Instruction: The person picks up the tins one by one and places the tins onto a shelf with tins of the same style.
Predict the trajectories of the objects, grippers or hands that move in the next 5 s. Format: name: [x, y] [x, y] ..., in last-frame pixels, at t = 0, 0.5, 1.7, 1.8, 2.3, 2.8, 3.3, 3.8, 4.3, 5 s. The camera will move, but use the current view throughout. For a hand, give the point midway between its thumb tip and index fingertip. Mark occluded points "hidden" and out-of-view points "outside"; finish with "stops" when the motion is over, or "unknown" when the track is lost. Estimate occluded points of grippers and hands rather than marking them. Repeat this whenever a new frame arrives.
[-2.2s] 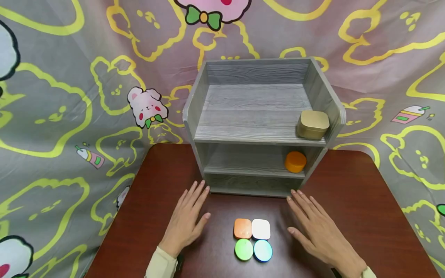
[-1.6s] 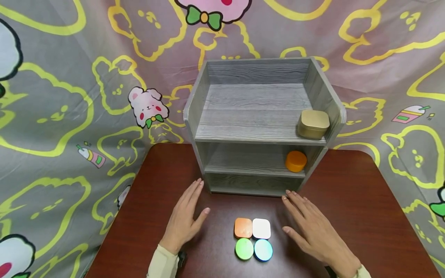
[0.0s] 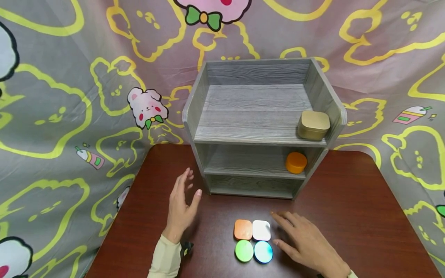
round blue tin: [263, 252] [263, 252] [263, 252] [263, 252] [264, 251] [264, 252] [266, 252] [266, 252] [266, 246] [265, 233]
left hand: [194, 179] [192, 173] [199, 157] [199, 156] [200, 154] stops
right hand: [272, 228] [269, 237] [263, 252] [263, 254] [262, 256] [261, 254] [262, 256] [262, 254] [263, 248] [261, 236]

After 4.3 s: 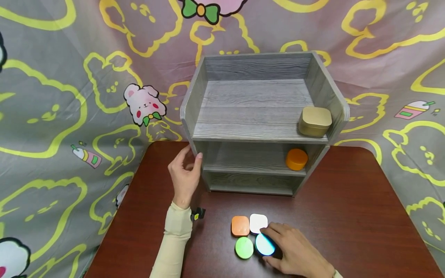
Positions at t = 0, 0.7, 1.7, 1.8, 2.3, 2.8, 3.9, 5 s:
round blue tin: [266, 244] [265, 231] [263, 217] [263, 215] [262, 208] [260, 198] [257, 167] [255, 158]
right hand: [263, 246] [261, 234] [259, 220] [259, 218] [258, 210] [257, 200] [254, 169] [253, 158]

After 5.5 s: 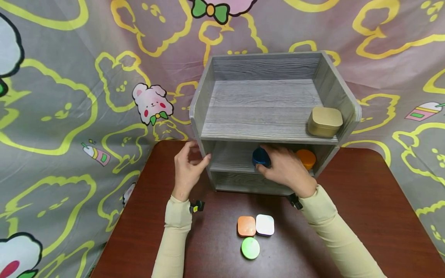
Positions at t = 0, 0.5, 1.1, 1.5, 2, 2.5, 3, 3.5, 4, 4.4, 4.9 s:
right hand: [259, 156] [259, 155] [266, 157] [270, 165] [267, 184] [260, 202] [253, 222] [250, 238] [250, 250] stops

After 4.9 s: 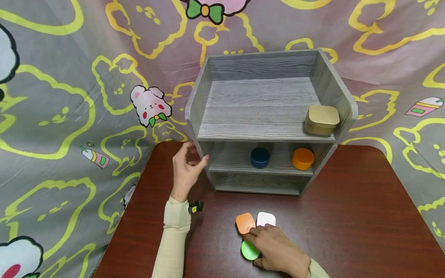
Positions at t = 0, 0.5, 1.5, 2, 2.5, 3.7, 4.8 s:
round green tin: [250, 249] [250, 249] [247, 247] [244, 241] [239, 230] [227, 193] [223, 163]
right hand: [251, 253] [251, 252] [247, 252] [243, 246] [236, 234] [225, 194] [222, 164]

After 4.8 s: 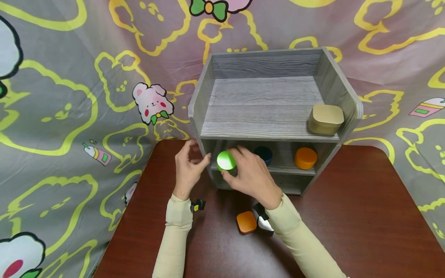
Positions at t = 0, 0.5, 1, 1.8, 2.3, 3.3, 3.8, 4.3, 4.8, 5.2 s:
round green tin: [226, 161] [222, 155] stops
right hand: [225, 163] [222, 159] [221, 156] [219, 154] [219, 152] [229, 159] [244, 172] [252, 181] [260, 192] [263, 197]

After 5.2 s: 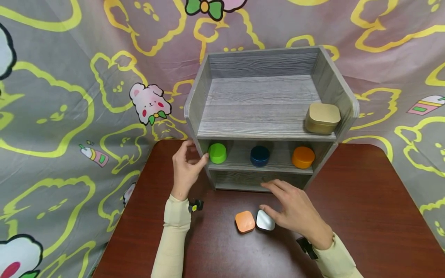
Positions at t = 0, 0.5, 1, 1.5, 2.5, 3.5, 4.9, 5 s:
square silver tin: [266, 220] [266, 220] [266, 220] [266, 220] [267, 220] [267, 217] [263, 209] [262, 208]
right hand: [260, 197] [263, 206] [263, 213] [264, 220] [265, 222] [266, 219] [260, 211] [259, 210]

